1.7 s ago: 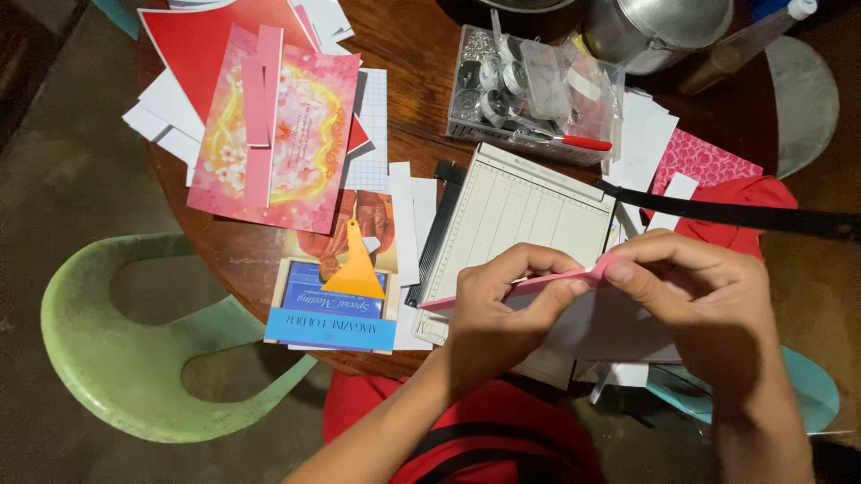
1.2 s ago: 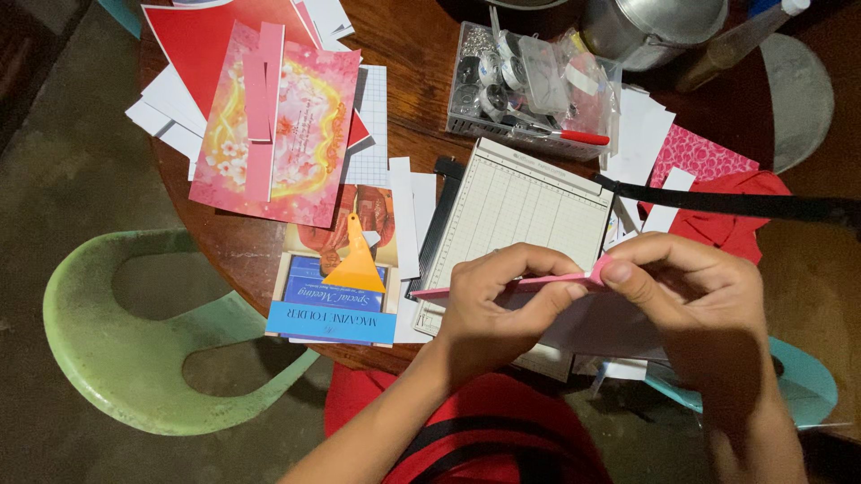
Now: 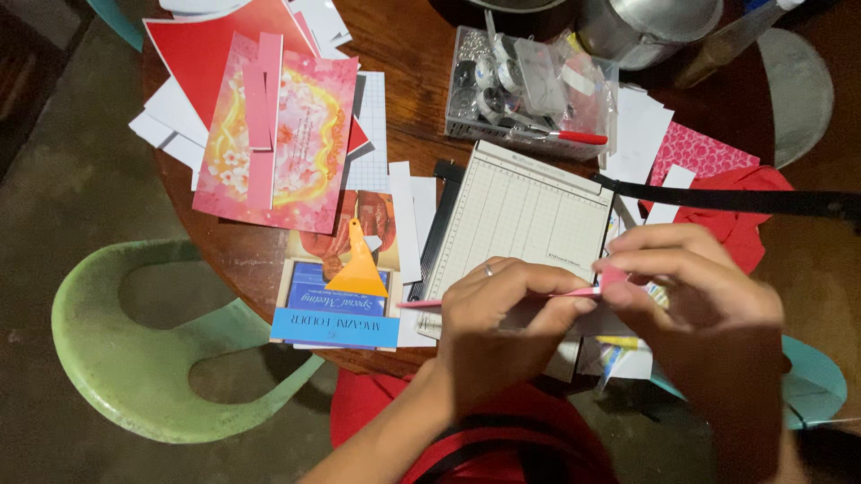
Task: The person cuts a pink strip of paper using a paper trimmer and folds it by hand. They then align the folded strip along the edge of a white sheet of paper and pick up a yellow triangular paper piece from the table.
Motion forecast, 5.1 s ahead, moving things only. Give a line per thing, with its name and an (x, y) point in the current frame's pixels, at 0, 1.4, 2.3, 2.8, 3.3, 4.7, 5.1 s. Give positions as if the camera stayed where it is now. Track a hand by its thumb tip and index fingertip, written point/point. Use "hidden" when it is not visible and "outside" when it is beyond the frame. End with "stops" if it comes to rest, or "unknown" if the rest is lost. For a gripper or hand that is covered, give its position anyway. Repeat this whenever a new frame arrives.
white board with pink edges: (572, 296) (469, 306) (479, 298) (489, 300) (488, 294) (552, 314) (556, 300)
orange-yellow triangular scraper: (358, 269) (358, 269) (358, 269) (358, 269) (358, 269) (348, 250) (348, 253)
left hand: (590, 300)/(579, 295) (637, 316)/(637, 314) (638, 319)/(637, 309) (645, 319)/(645, 314) (642, 311)/(651, 309) (371, 269)/(339, 250) (355, 281)/(313, 257)
right hand: (605, 287)/(606, 262) (621, 323)/(623, 310) (625, 323)/(634, 312) (641, 327)/(647, 317) (626, 327)/(630, 310) (473, 246)/(474, 217) (472, 267)/(473, 238)

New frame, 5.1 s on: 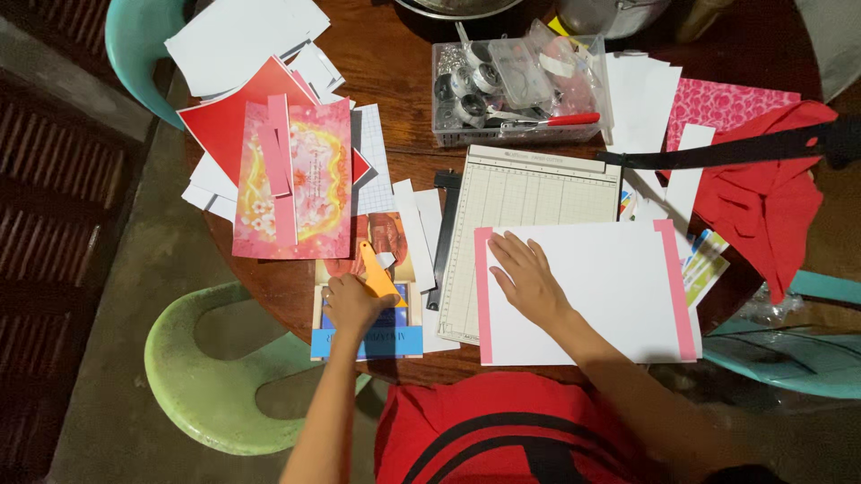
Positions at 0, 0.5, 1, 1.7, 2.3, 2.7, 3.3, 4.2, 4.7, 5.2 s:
white board with pink edges: (587, 293) (575, 295) (589, 300) (574, 306) (643, 334) (645, 352) (643, 355) (558, 255) stops
orange-yellow triangular scraper: (377, 277) (445, 224) (463, 223) (419, 219) (448, 245) (465, 244) (462, 247) (442, 293) (440, 289) (423, 281)
left hand: (394, 300)/(354, 283) (455, 234)/(446, 233) (472, 236)/(456, 233) (435, 228)/(422, 223) (471, 257)/(469, 256) (488, 254)/(472, 241) (488, 257)/(473, 247) (445, 304)/(442, 285) (446, 297)/(438, 287) (434, 290)/(425, 280)
right hand: (495, 272)/(492, 244) (483, 278)/(480, 255) (499, 281)/(496, 259) (513, 308)/(518, 235) (554, 289)/(547, 247) (537, 293)/(525, 259) (531, 293)/(520, 263) (502, 328)/(485, 307) (483, 329)/(488, 309) (477, 318)/(478, 293)

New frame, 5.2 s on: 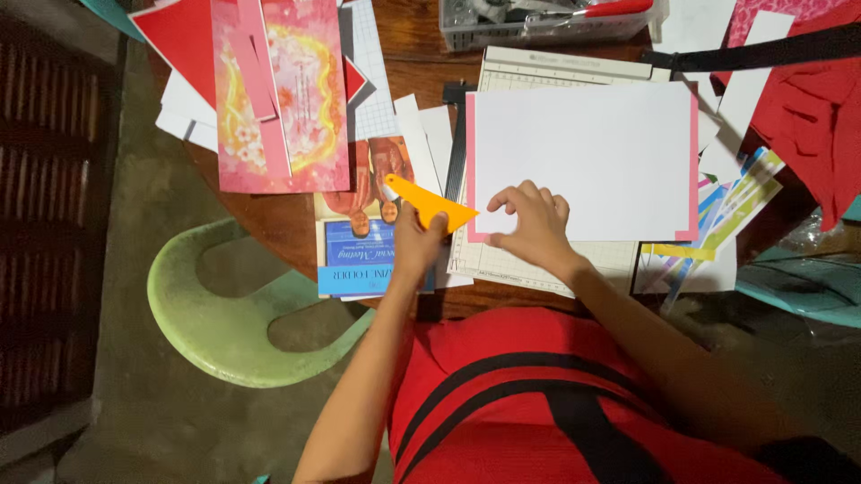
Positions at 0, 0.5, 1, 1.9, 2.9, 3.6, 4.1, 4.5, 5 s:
white board with pink edges: (581, 163) (584, 165) (583, 170) (586, 162) (585, 152) (610, 163) (669, 215) (677, 217) (685, 223)
orange-yellow triangular scraper: (432, 206) (413, 220) (391, 215) (391, 212) (429, 219) (393, 208) (417, 218) (417, 216) (431, 220)
left hand: (444, 215)/(433, 204) (422, 227)/(412, 218) (443, 220)/(444, 209) (416, 228)/(370, 208) (444, 218)/(435, 215) (408, 203)/(415, 211) (455, 210)/(443, 204) (467, 209)/(469, 217) (469, 209)/(467, 219)
right hand: (493, 242)/(492, 215) (485, 235)/(496, 216) (493, 247)/(496, 238) (496, 237)/(484, 191) (494, 275)/(489, 194) (539, 241)/(516, 221) (519, 208)/(503, 189) (512, 212)/(507, 195) (512, 212)/(504, 193)

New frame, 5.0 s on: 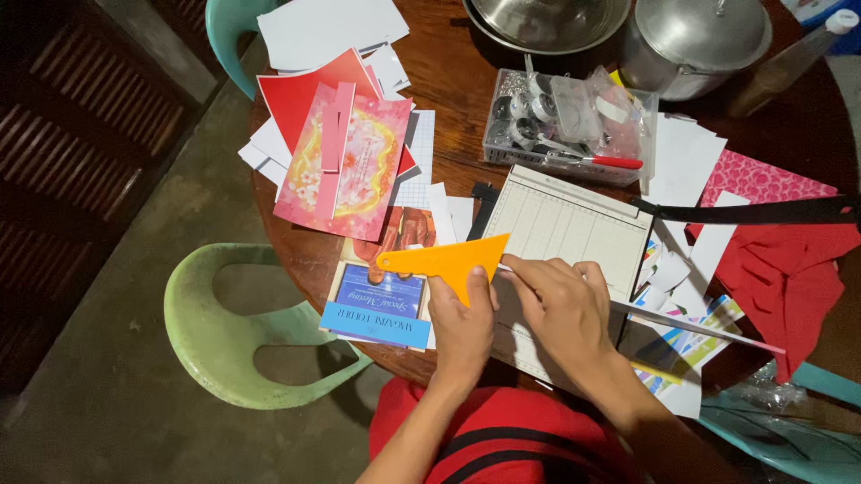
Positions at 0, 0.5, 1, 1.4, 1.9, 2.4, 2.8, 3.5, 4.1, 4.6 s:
white board with pink edges: (632, 313) (640, 318) (623, 303) (602, 260) (585, 259) (598, 262) (601, 279) (584, 296) (593, 248) (585, 263)
orange-yellow triangular scraper: (453, 262) (443, 260) (397, 257) (382, 283) (406, 293) (394, 280) (393, 253) (406, 262) (485, 209) (483, 223)
left hand: (478, 269)/(473, 278) (470, 262)/(466, 257) (411, 260)/(417, 260) (397, 284)/(399, 299) (409, 309)/(387, 299) (478, 262)/(480, 256) (424, 256)/(402, 250) (416, 279)/(407, 273) (474, 223)/(471, 218) (470, 233)/(465, 230)
right hand: (510, 279)/(507, 264) (510, 265)/(510, 250) (507, 237)/(511, 232) (526, 180)/(530, 175) (563, 164)/(552, 159) (556, 187)/(552, 182) (556, 198)/(549, 191) (507, 255)/(505, 232) (511, 263)/(508, 249) (505, 264)/(523, 235)

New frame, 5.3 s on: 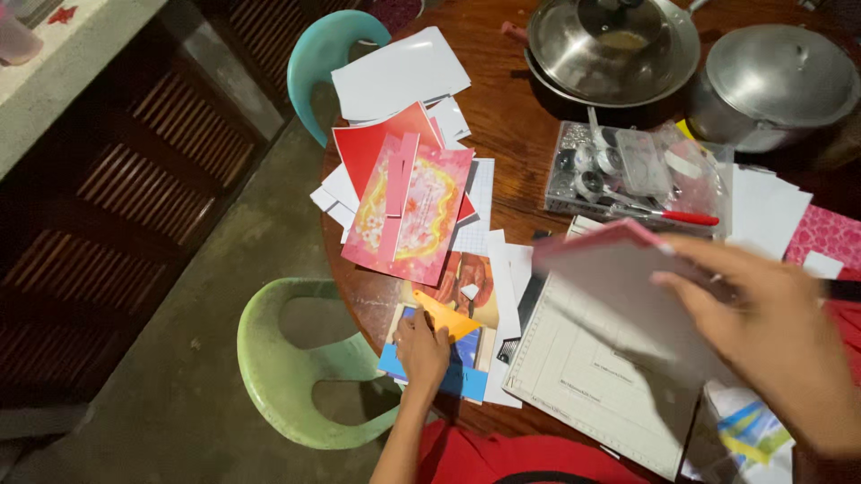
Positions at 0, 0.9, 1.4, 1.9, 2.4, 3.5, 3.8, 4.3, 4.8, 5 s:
white board with pink edges: (646, 302) (611, 310) (619, 323) stops
long pink paper strip: (398, 198) (398, 198) (398, 198) (410, 216) (508, 286) (595, 376) (605, 388) (597, 379) stops
short pink paper strip: (394, 188) (394, 188) (421, 205) (453, 224) (492, 247) (406, 241) stops
left hand: (442, 331)/(420, 313) (492, 341)/(493, 338) (445, 286)/(444, 291) (405, 257)/(382, 252) (518, 335)/(534, 328) (467, 318)/(466, 317) (505, 357)/(500, 349) (488, 349)/(485, 346) stops
right hand: (666, 295)/(663, 252) (631, 425)/(672, 400) (639, 412)/(670, 387) (605, 397)/(629, 361) (559, 373)/(553, 356) (689, 414)/(687, 405) (695, 420)/(695, 406) (701, 416)/(711, 400) (686, 413)/(685, 404) (695, 418)/(689, 409)

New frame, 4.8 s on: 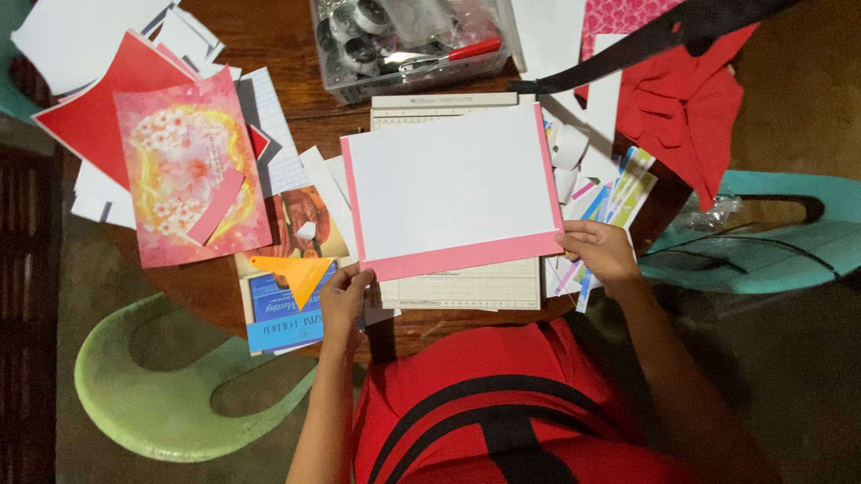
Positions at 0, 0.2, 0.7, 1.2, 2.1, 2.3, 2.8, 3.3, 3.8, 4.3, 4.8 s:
long pink paper strip: (463, 255) (470, 258) (474, 260) (464, 256) (463, 256) (480, 250) (452, 225) (469, 264) (468, 257) (458, 252) (459, 255)
left hand: (369, 276)/(369, 270) (372, 274)/(372, 270) (372, 269)/(375, 271) (367, 269)/(367, 274) (366, 272)/(353, 260) (383, 265)/(359, 228) (354, 204)/(331, 179) (370, 275)/(360, 271) stops
right hand: (560, 238)/(560, 230) (570, 238)/(567, 231) (572, 242)/(570, 236) (568, 238)/(564, 234) (558, 247)/(564, 233) (567, 236)/(566, 224) (525, 238)/(523, 227) (565, 254)/(567, 240) (562, 246)/(569, 235) (564, 240)/(561, 237) (560, 241)/(559, 237)

